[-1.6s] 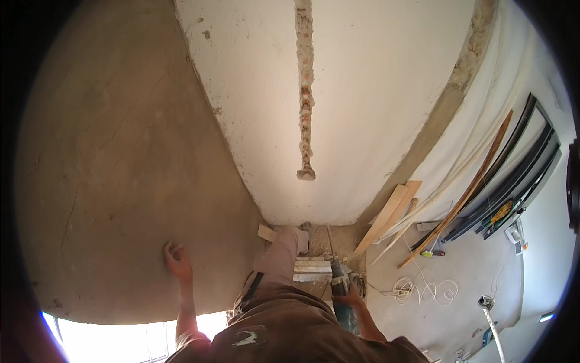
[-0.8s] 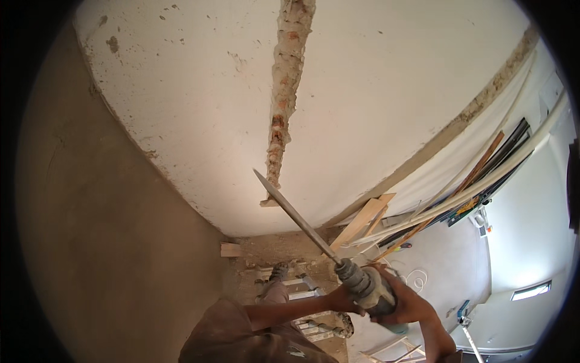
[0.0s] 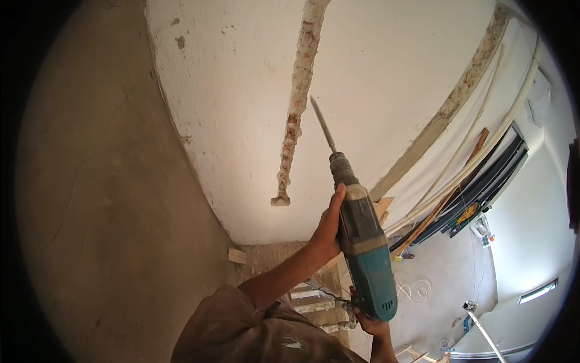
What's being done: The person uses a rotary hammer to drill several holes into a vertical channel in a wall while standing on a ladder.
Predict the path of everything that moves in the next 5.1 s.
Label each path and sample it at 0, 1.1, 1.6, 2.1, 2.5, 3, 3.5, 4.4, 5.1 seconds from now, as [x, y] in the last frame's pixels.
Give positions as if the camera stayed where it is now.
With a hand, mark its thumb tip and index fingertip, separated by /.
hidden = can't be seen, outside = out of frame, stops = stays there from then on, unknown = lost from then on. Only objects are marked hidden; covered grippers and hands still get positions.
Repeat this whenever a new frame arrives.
teal Makita rotary hammer: [364, 245] [357, 193] [389, 92] [409, 92] [413, 163] [393, 158] [395, 89] [393, 154] [390, 189]
left hand: [341, 187]/[360, 197] [313, 146]/[347, 151] [323, 85]/[352, 73] [347, 81]/[372, 79] [356, 124]/[379, 125] [335, 119]/[363, 119] [332, 80]/[359, 76] [333, 114]/[361, 116] [340, 142]/[364, 147]
right hand: [348, 320]/[364, 288] [372, 275]/[409, 207] [447, 120]/[439, 89] [471, 123]/[460, 88] [444, 235]/[458, 190] [430, 226]/[451, 173] [450, 124]/[445, 89] [424, 224]/[445, 166] [410, 271]/[431, 221]

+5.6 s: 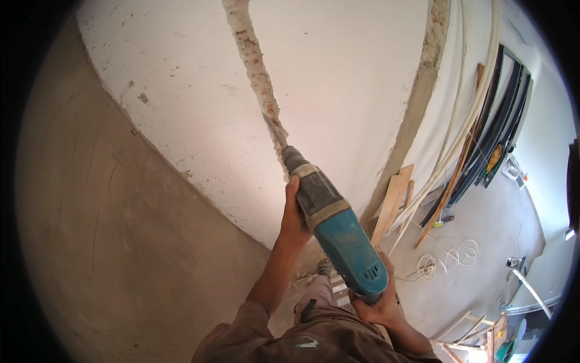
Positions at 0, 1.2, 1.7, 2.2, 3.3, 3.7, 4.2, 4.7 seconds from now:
teal Makita rotary hammer: [334, 225] [337, 118] [283, 34] [341, 136] [335, 197] [335, 149] [349, 150] [340, 163]
left hand: [293, 177]/[315, 176] [276, 106]/[308, 91] [244, 77]/[275, 55] [280, 124]/[309, 105] [292, 150]/[319, 148] [279, 122]/[311, 110] [288, 124]/[320, 113] [286, 129]/[316, 120]
right hand: [353, 294]/[378, 251] [401, 185]/[404, 96] [340, 15]/outside [396, 202]/[393, 119] [356, 272]/[384, 219] [384, 234]/[397, 152] [390, 232]/[407, 168] [371, 246]/[390, 181]

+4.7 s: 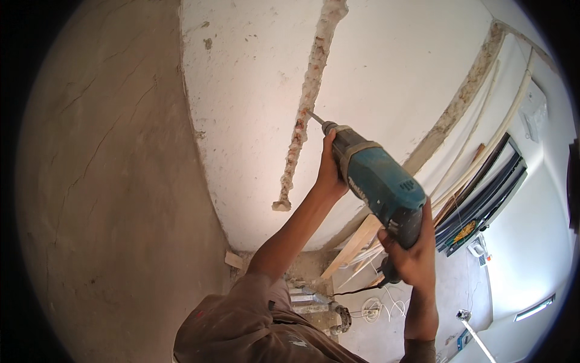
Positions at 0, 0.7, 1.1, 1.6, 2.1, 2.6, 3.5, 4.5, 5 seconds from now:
teal Makita rotary hammer: [371, 170] [379, 177] [372, 174] [367, 179] [369, 195] [394, 236] [414, 252] [381, 222] [351, 185]
left hand: [331, 130]/[354, 134] [343, 134]/[362, 141] [334, 133]/[356, 138] [327, 137]/[352, 142] [339, 147]/[355, 153] [368, 189]/[371, 185] [435, 214]/[425, 188] [351, 173]/[366, 176] [317, 146]/[339, 148]
right hand: [385, 231]/[409, 189] [392, 232]/[411, 203] [386, 231]/[411, 194] [380, 238]/[402, 195] [374, 247]/[397, 219] [400, 282]/[389, 262] [403, 285]/[388, 263] [380, 284]/[399, 257] [351, 257]/[387, 218]

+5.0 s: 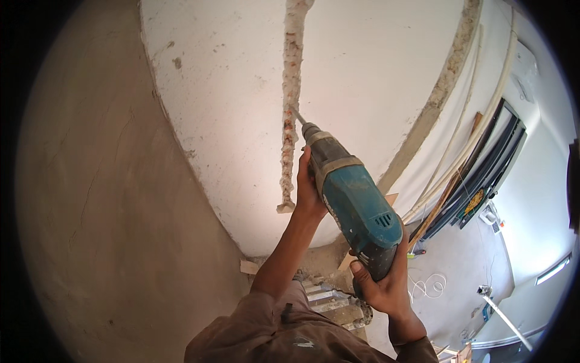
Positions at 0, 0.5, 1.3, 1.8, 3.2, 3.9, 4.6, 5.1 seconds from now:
teal Makita rotary hammer: [347, 185] [370, 89] [340, 10] [352, 6] [320, 59] [347, 236] [311, 235] [307, 225]
left hand: [306, 148]/[330, 146] [310, 83]/[336, 73] [301, 31]/[327, 30] [303, 32]/[326, 31] [290, 87]/[311, 81] [328, 189]/[340, 193] [292, 182]/[321, 191] [290, 173]/[316, 182]
right hand: [356, 263]/[390, 215] [418, 111]/[437, 75] outside outside [339, 39]/[343, 29] [344, 299]/[370, 265] [298, 311]/[323, 274] [293, 296]/[327, 259]

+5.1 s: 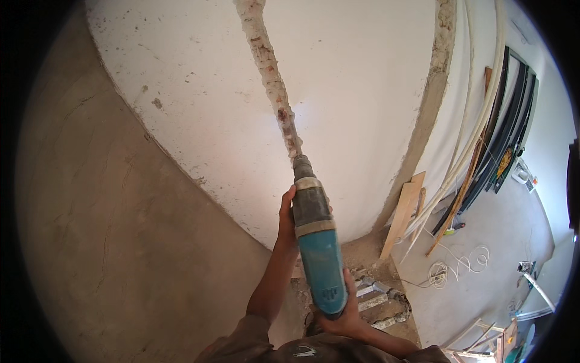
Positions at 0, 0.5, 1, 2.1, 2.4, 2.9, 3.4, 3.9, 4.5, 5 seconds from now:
teal Makita rotary hammer: [317, 238] [380, 209] [377, 218] [341, 225] [391, 187] [340, 241] [326, 232] [309, 238] [331, 240] [338, 231]
left hand: [290, 186]/[320, 189] [346, 162]/[354, 161] [337, 170]/[351, 169] [310, 175]/[325, 174] [346, 146]/[357, 146] [311, 188]/[325, 188] [293, 176]/[316, 177] [278, 186]/[310, 186] [304, 186]/[327, 188] [308, 177]/[326, 179]
right hand: [313, 310]/[343, 269] [397, 265]/[392, 255] [385, 288]/[389, 258] [338, 297]/[355, 267] [413, 259]/[407, 231] [344, 308]/[357, 271] [329, 303]/[354, 261] [317, 312]/[343, 266] [323, 308]/[346, 272] [337, 301]/[361, 260]

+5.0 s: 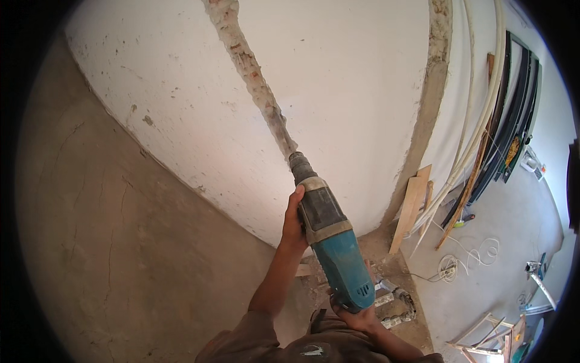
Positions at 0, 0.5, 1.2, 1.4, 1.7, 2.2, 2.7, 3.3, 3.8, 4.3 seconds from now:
teal Makita rotary hammer: [332, 240] [334, 246] [325, 236] [345, 250] [347, 235] [332, 212] [311, 20] [381, 188] [343, 241] [333, 233]
left hand: [297, 186]/[317, 186] [299, 194]/[316, 191] [292, 185]/[311, 183] [309, 195]/[327, 192] [306, 182]/[326, 181] [282, 156]/[315, 152] [261, 59]/[294, 42] [305, 139]/[339, 133] [306, 190]/[329, 184] [290, 178]/[318, 175]
right hand: [332, 308]/[357, 267] [339, 316]/[360, 271] [331, 303]/[352, 264] [344, 317]/[352, 285] [344, 311]/[365, 275] [346, 308]/[380, 249] outside [408, 295]/[423, 244] [352, 306]/[368, 277] [344, 305]/[373, 266]

